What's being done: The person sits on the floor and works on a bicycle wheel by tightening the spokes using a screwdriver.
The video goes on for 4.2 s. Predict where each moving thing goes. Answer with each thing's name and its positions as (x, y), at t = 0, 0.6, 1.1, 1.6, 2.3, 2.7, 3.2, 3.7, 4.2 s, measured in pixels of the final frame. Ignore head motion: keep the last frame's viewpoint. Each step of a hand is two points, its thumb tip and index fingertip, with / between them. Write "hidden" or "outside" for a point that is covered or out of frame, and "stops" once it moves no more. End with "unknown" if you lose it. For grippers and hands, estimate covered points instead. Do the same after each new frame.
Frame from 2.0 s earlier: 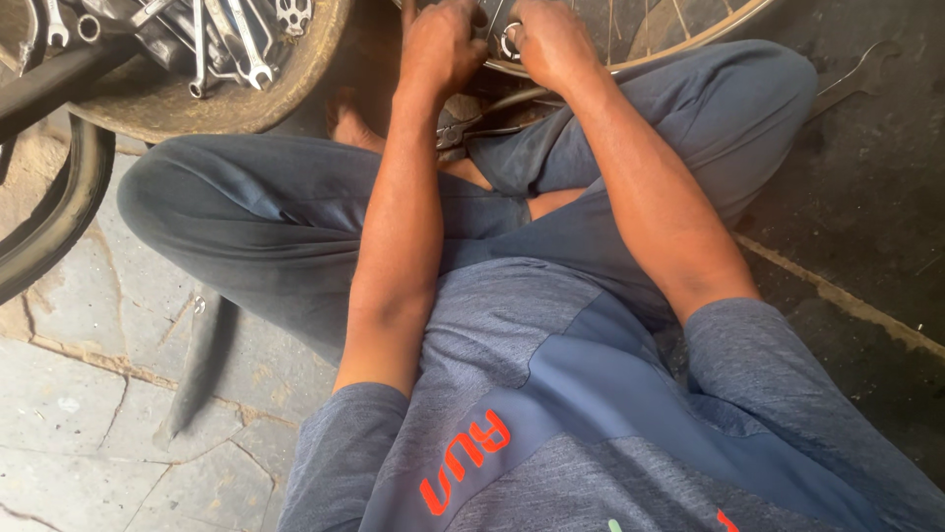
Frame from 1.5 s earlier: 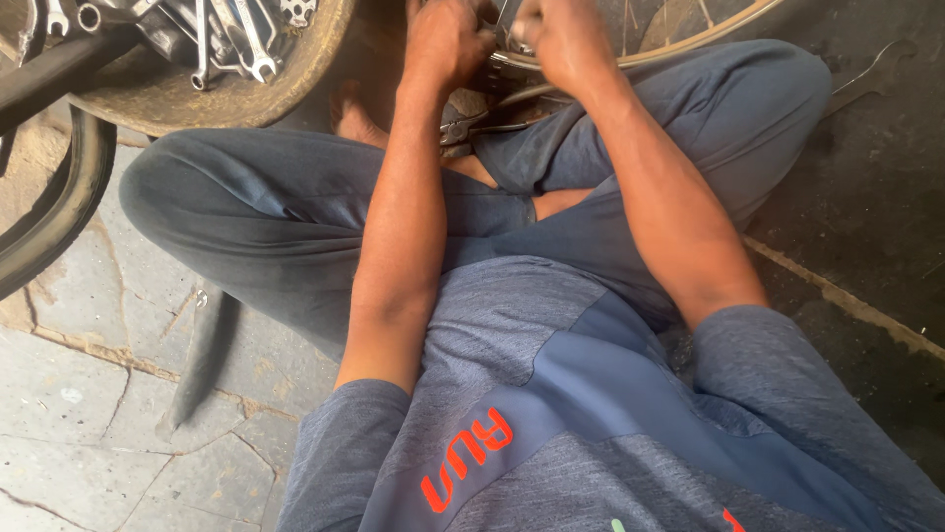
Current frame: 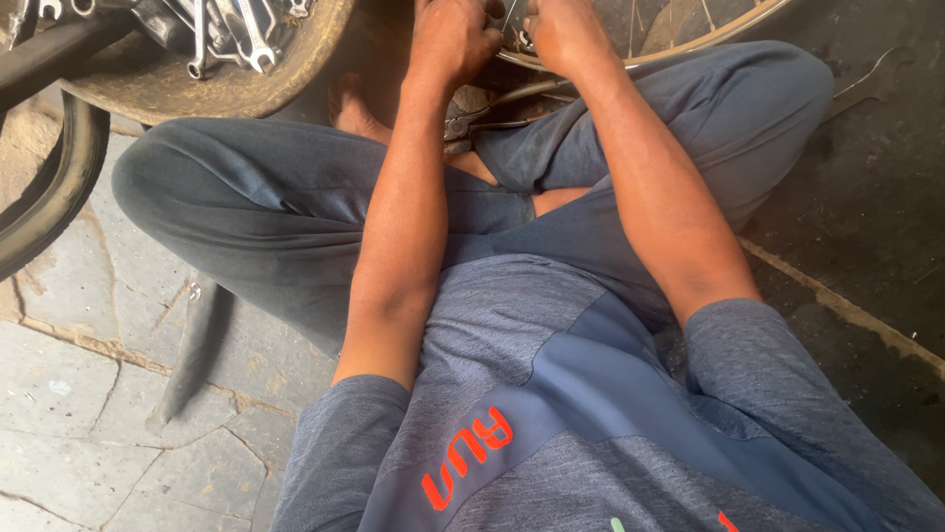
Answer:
small metal spoke key: (526, 34) (524, 30) (523, 36) (523, 34) (522, 32) (523, 32) (522, 27) (517, 30) (513, 18)

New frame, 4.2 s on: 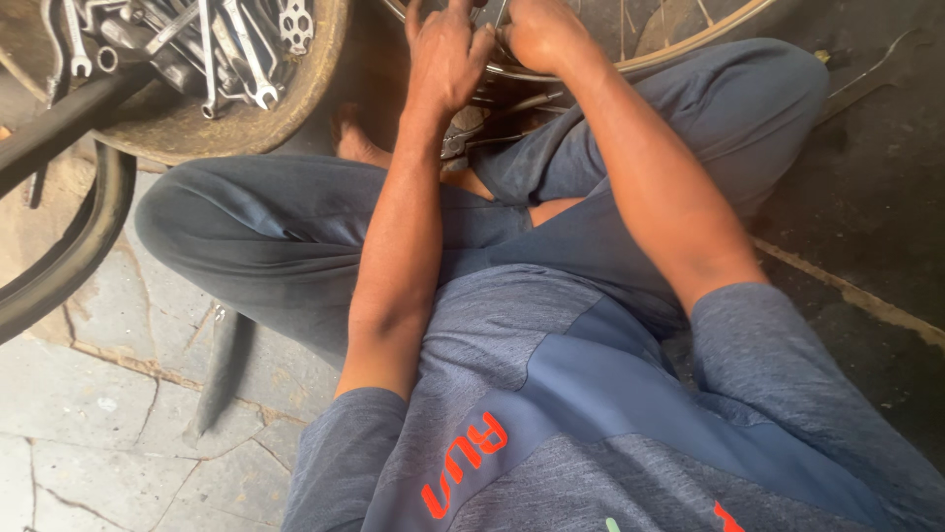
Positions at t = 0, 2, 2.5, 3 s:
spoked bicycle wheel: (613, 27) (636, 10) (584, 26) (622, 19)
small metal spoke key: (502, 37) (536, 17) (581, 3) (544, 29)
left hand: (485, 27)/(476, 6) outside/(478, 19) (447, 16)/(441, 28) (459, 13)/(450, 22)
right hand: (505, 39)/(511, 29) (519, 41)/(536, 32) (594, 11)/outside (546, 40)/(535, 27)

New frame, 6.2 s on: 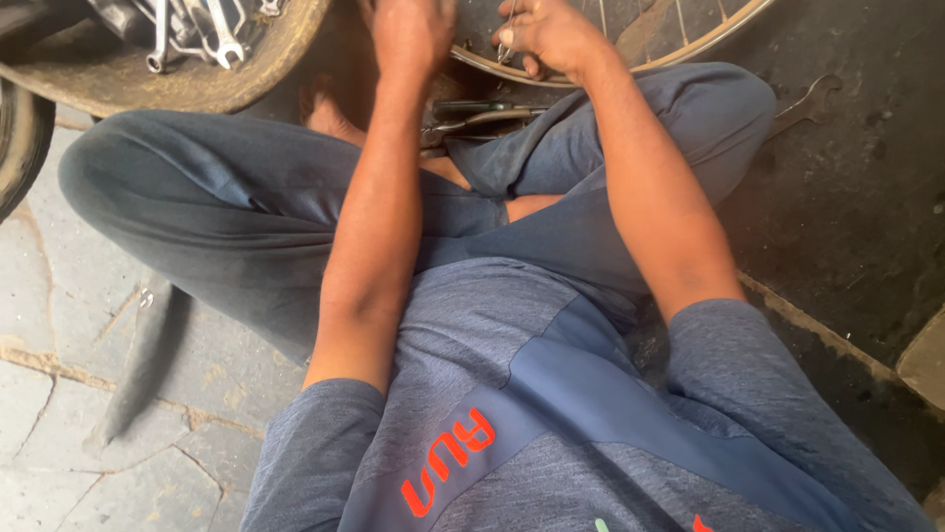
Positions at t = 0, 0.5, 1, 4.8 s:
spoked bicycle wheel: (613, 30) (611, 22) (601, 17) (636, 26)
right hand: (503, 33)/(501, 14) (512, 2)/(521, 5) (448, 111)/(443, 97) unknown

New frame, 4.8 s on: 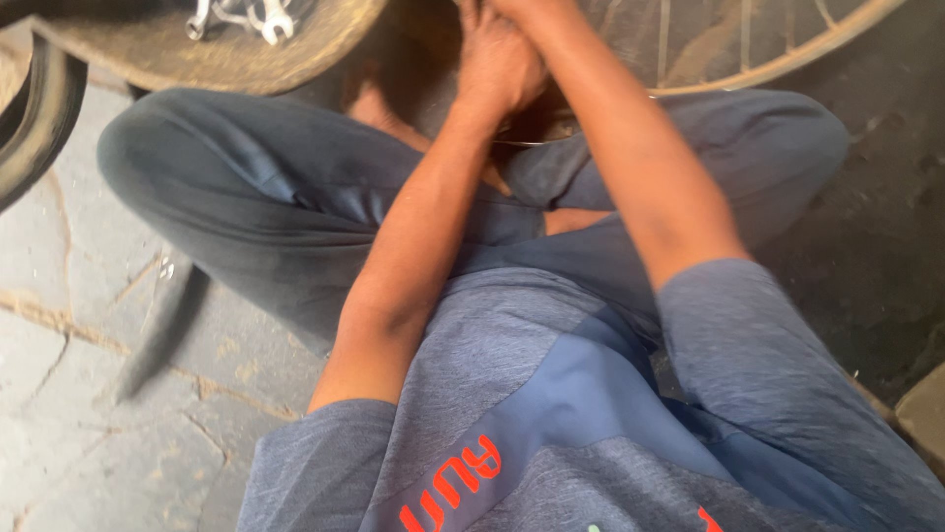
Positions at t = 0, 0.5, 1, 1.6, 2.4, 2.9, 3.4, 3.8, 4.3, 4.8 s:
spoked bicycle wheel: (687, 37) (657, 39) (623, 36) (640, 30) (650, 38) (630, 46) (605, 53) (638, 59) (648, 59) (649, 59)
small metal spoke key: hidden (552, 35) (544, 42) (534, 50) (551, 26) (564, 35) (576, 44) (586, 51) (569, 45) (553, 53)
green-handled screwdriver: hidden hidden (642, 76) (659, 127) stops
left hand: (536, 45)/(527, 35) (538, 32)/(541, 17) (536, 32)/(522, 12) (524, 44)/(512, 29) (527, 49)/(526, 39) (585, 101)/(595, 54) (551, 92)/(568, 44) (529, 65)/(533, 34) (510, 42)/(526, 29) (514, 43)/(518, 22)

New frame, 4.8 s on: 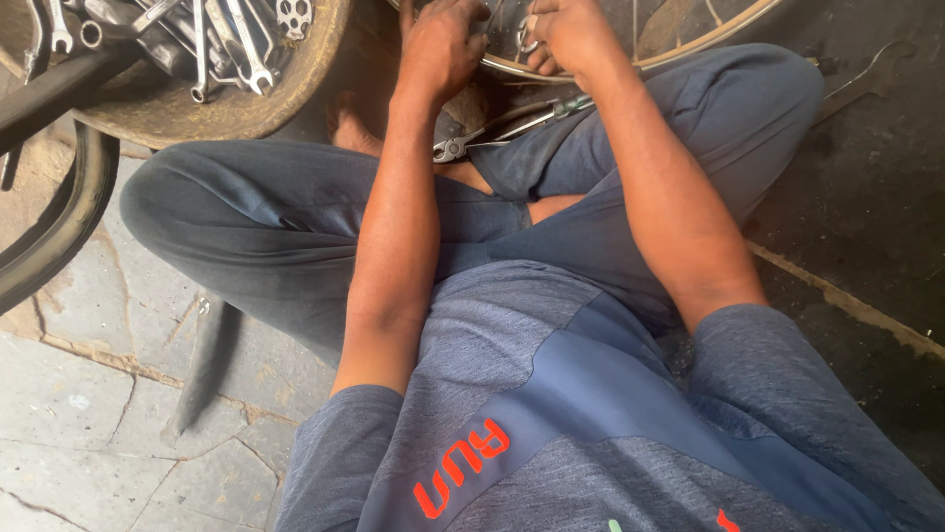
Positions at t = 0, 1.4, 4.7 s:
small metal spoke key: (526, 38) (515, 47) (501, 49)
right hand: (532, 23)/(526, 21) (509, 30)/(537, 28) (497, 27)/(518, 16)

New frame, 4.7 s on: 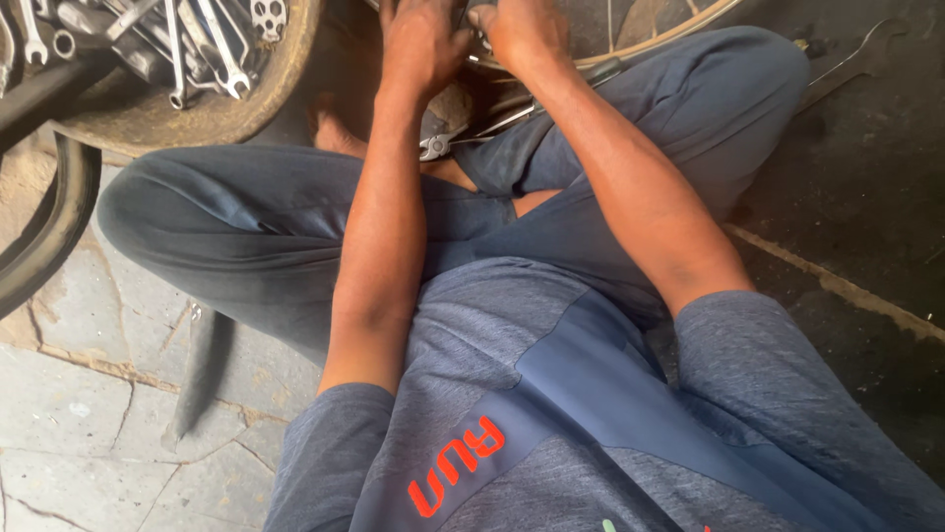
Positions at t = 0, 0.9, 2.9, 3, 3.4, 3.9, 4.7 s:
spoked bicycle wheel: (598, 24) outside (575, 13) (592, 14) outside outside outside
left hand: (464, 31)/(459, 1) (454, 6)/outside (471, 6)/outside (481, 5)/outside (491, 20)/(463, 13) (479, 7)/(462, 1) (470, 32)/(437, 19)
right hand: (476, 17)/(497, 5) (477, 19)/outside outside/(496, 7) outside/(497, 4) outside/(496, 14) outside (447, 1)/outside

